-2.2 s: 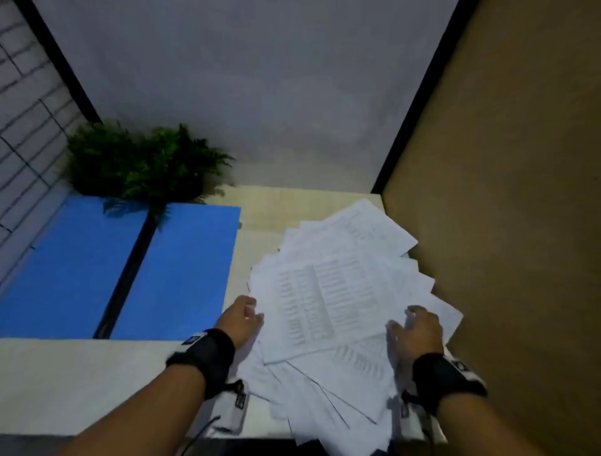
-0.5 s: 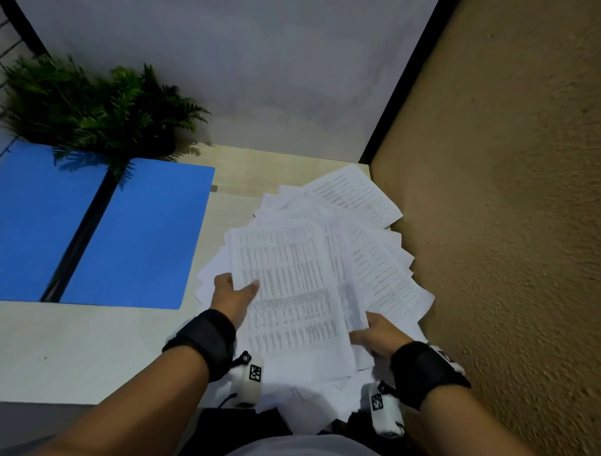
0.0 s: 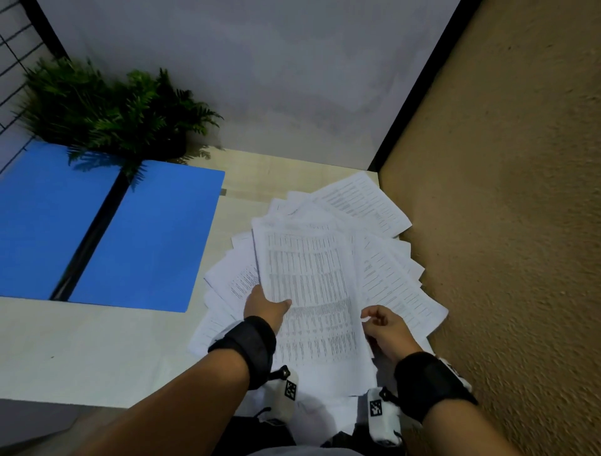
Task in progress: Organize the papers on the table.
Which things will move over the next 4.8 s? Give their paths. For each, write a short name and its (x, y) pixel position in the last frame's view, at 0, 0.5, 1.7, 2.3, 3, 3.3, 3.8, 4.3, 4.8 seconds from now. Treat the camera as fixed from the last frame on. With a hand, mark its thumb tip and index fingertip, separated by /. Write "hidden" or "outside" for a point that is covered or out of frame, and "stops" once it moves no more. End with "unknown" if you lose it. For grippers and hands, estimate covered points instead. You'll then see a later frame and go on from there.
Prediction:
stack of printed papers: (310, 303) (273, 305) (360, 322) (338, 314) (275, 313) (279, 314) (276, 310) (271, 312) (276, 332)
left hand: (291, 299)/(275, 292) (238, 308)/(230, 307) (310, 281)/(295, 252) (295, 298)/(299, 283) (244, 312)/(237, 303) (250, 311)/(246, 302) (237, 306)/(233, 284) (229, 303)/(230, 286) (239, 319)/(237, 306)
right hand: (358, 329)/(359, 319) (351, 351)/(362, 343) (393, 332)/(399, 331) (377, 318)/(383, 306) (344, 312)/(354, 302) (363, 314)/(385, 299) (364, 320)/(365, 321) (348, 323)/(349, 318) (354, 293)/(367, 294)

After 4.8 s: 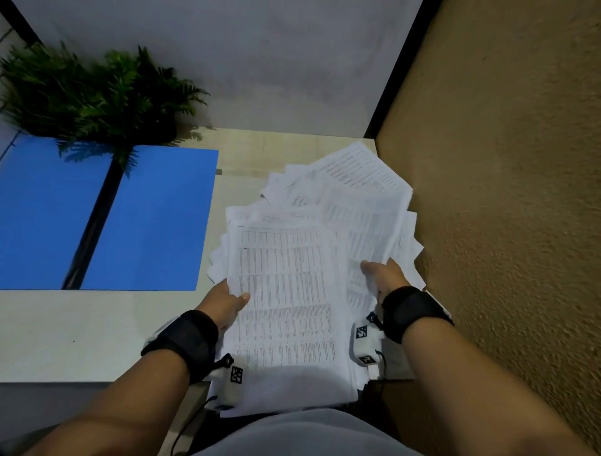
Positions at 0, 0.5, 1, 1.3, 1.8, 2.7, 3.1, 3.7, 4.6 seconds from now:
stack of printed papers: (285, 303) (291, 286) (311, 283) (305, 278) (285, 282) (273, 288) (298, 292) (268, 284) (287, 290)
few printed sheets: hidden hidden hidden (386, 251) (362, 254) (355, 210) hidden hidden hidden
few printed sheets: hidden hidden hidden hidden hidden hidden hidden (362, 252) (391, 243)
left hand: (248, 293)/(245, 282) (253, 273)/(256, 264) (274, 265)/(265, 260) (269, 277)/(259, 263) (251, 286)/(244, 275) (258, 270)/(251, 268) (264, 266)/(239, 268) (225, 293)/(219, 277) (255, 290)/(250, 276)
right hand: (358, 259)/(371, 260) (366, 283)/(362, 280) (370, 264)/(363, 269) (359, 273)/(368, 267) (356, 272)/(360, 263) (407, 207)/(402, 202) (353, 269)/(352, 271) (348, 281)/(352, 270) (429, 247)/(428, 242)

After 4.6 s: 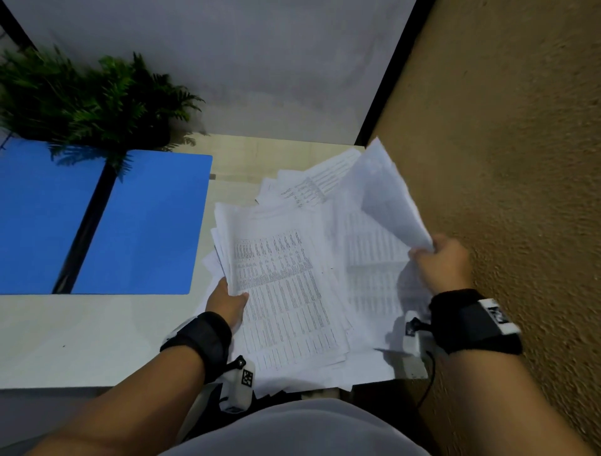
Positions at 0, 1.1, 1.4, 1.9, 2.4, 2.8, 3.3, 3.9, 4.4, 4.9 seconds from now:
stack of printed papers: (280, 293) (275, 292) (276, 292) (255, 285) (272, 292) (273, 310) (271, 293) (263, 296) (257, 312) (281, 300)
few printed sheets: hidden hidden hidden (339, 266) (363, 274) (369, 200) hidden hidden hidden hidden
few printed sheets: hidden hidden hidden hidden hidden hidden (357, 236) (366, 226) (388, 172) (301, 288)
left hand: (248, 293)/(243, 279) (237, 293)/(229, 279) (236, 292)/(229, 279) (222, 295)/(213, 281) (233, 299)/(227, 286) (252, 293)/(244, 281) (237, 300)/(230, 283) (227, 306)/(220, 288) (236, 295)/(233, 281) (234, 278)/(225, 278)
right hand: (417, 250)/(416, 245) (355, 238)/(346, 248) (329, 235)/(332, 239) (363, 284)/(370, 287) (411, 279)/(412, 281) (424, 235)/(421, 237) (348, 281)/(358, 277) (371, 263)/(379, 266) (397, 226)/(402, 213) (347, 291)/(344, 299)

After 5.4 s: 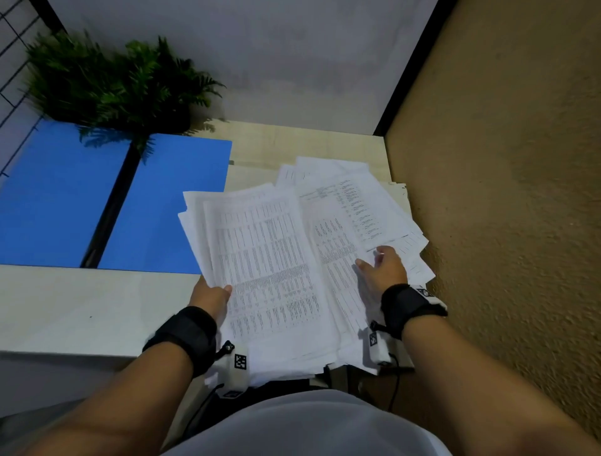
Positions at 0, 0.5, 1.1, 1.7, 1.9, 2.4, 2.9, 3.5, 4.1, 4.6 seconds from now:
stack of printed papers: (268, 282) (273, 278) (280, 282) (272, 300) (274, 297) (275, 284) (273, 285) (266, 281) (291, 277) (295, 279)
few printed sheets: (343, 259) (354, 245) (410, 151) (312, 259) (300, 271) hidden hidden hidden hidden hidden
few printed sheets: hidden hidden hidden hidden hidden (348, 255) (347, 261) (349, 254) (406, 148) hidden
left hand: (227, 287)/(222, 271) (236, 286)/(228, 272) (244, 288)/(235, 274) (253, 262)/(246, 259) (249, 289)/(239, 273) (236, 282)/(229, 272) (229, 282)/(220, 276) (227, 285)/(223, 272) (260, 274)/(253, 261) (279, 268)/(262, 254)
right hand: (356, 261)/(373, 252) (376, 247)/(384, 248) (431, 170)/(424, 159) (336, 245)/(337, 236) (341, 245)/(349, 237) (340, 256)/(346, 250) (337, 289)/(352, 232) (347, 259)/(370, 227) (440, 186)/(442, 176) (344, 273)/(340, 264)

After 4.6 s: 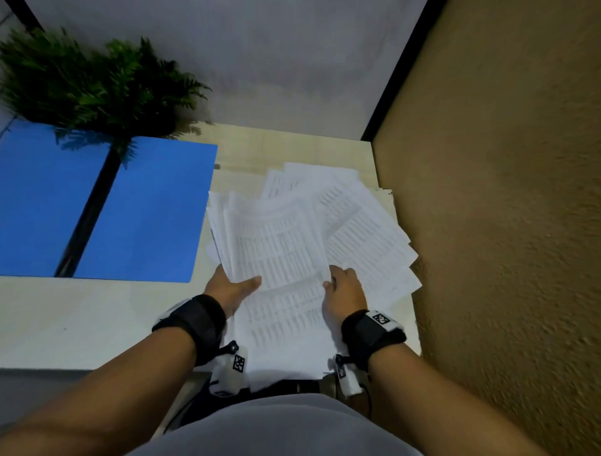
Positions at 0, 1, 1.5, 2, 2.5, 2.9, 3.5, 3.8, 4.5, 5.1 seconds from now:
stack of printed papers: (280, 287) (273, 285) (275, 287) (272, 292) (258, 290) (269, 286) (263, 289) (258, 295) (262, 297) (264, 294)
few printed sheets: (366, 240) (354, 248) (362, 243) (433, 137) (313, 259) (301, 268) hidden hidden hidden hidden
few printed sheets: hidden hidden hidden hidden hidden hidden (361, 229) (353, 234) (379, 197) (283, 278)
left hand: (264, 276)/(247, 262) (234, 283)/(225, 268) (235, 287)/(227, 271) (236, 285)/(227, 269) (239, 251)/(238, 251) (234, 263)/(232, 253) (237, 274)/(225, 260) (223, 285)/(216, 270) (231, 299)/(221, 274) (223, 247)/(209, 263)
right hand: (329, 281)/(326, 271) (364, 249)/(390, 240) (395, 251)/(400, 257) (475, 189)/(480, 178) (312, 320)/(349, 297) (337, 281)/(343, 279) (306, 269)/(312, 279) (322, 272)/(325, 272) (384, 232)/(442, 208) (326, 263)/(328, 250)

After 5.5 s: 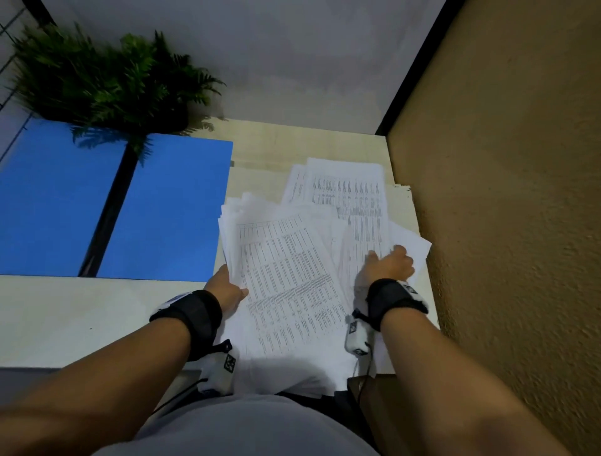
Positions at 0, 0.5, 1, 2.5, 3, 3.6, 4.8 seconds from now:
stack of printed papers: (286, 291) (289, 291) (286, 293) (272, 309) (286, 293) (287, 294) (298, 299)
few printed sheets: (349, 212) (365, 209) (467, 161) hidden hidden hidden hidden
few printed sheets: hidden hidden hidden hidden (386, 257) (409, 238) (322, 320)
left hand: (247, 289)/(237, 270) (243, 288)/(236, 267) (249, 281)/(237, 269) (247, 270)/(232, 270) (242, 288)/(237, 274) (238, 289)/(238, 274) (250, 249)/(232, 262)
right hand: (368, 251)/(389, 249) (386, 260)/(390, 259) (484, 203)/(497, 186) (383, 233)/(380, 234) (384, 283)/(408, 284) (451, 259)/(447, 259) (366, 298)/(371, 276)

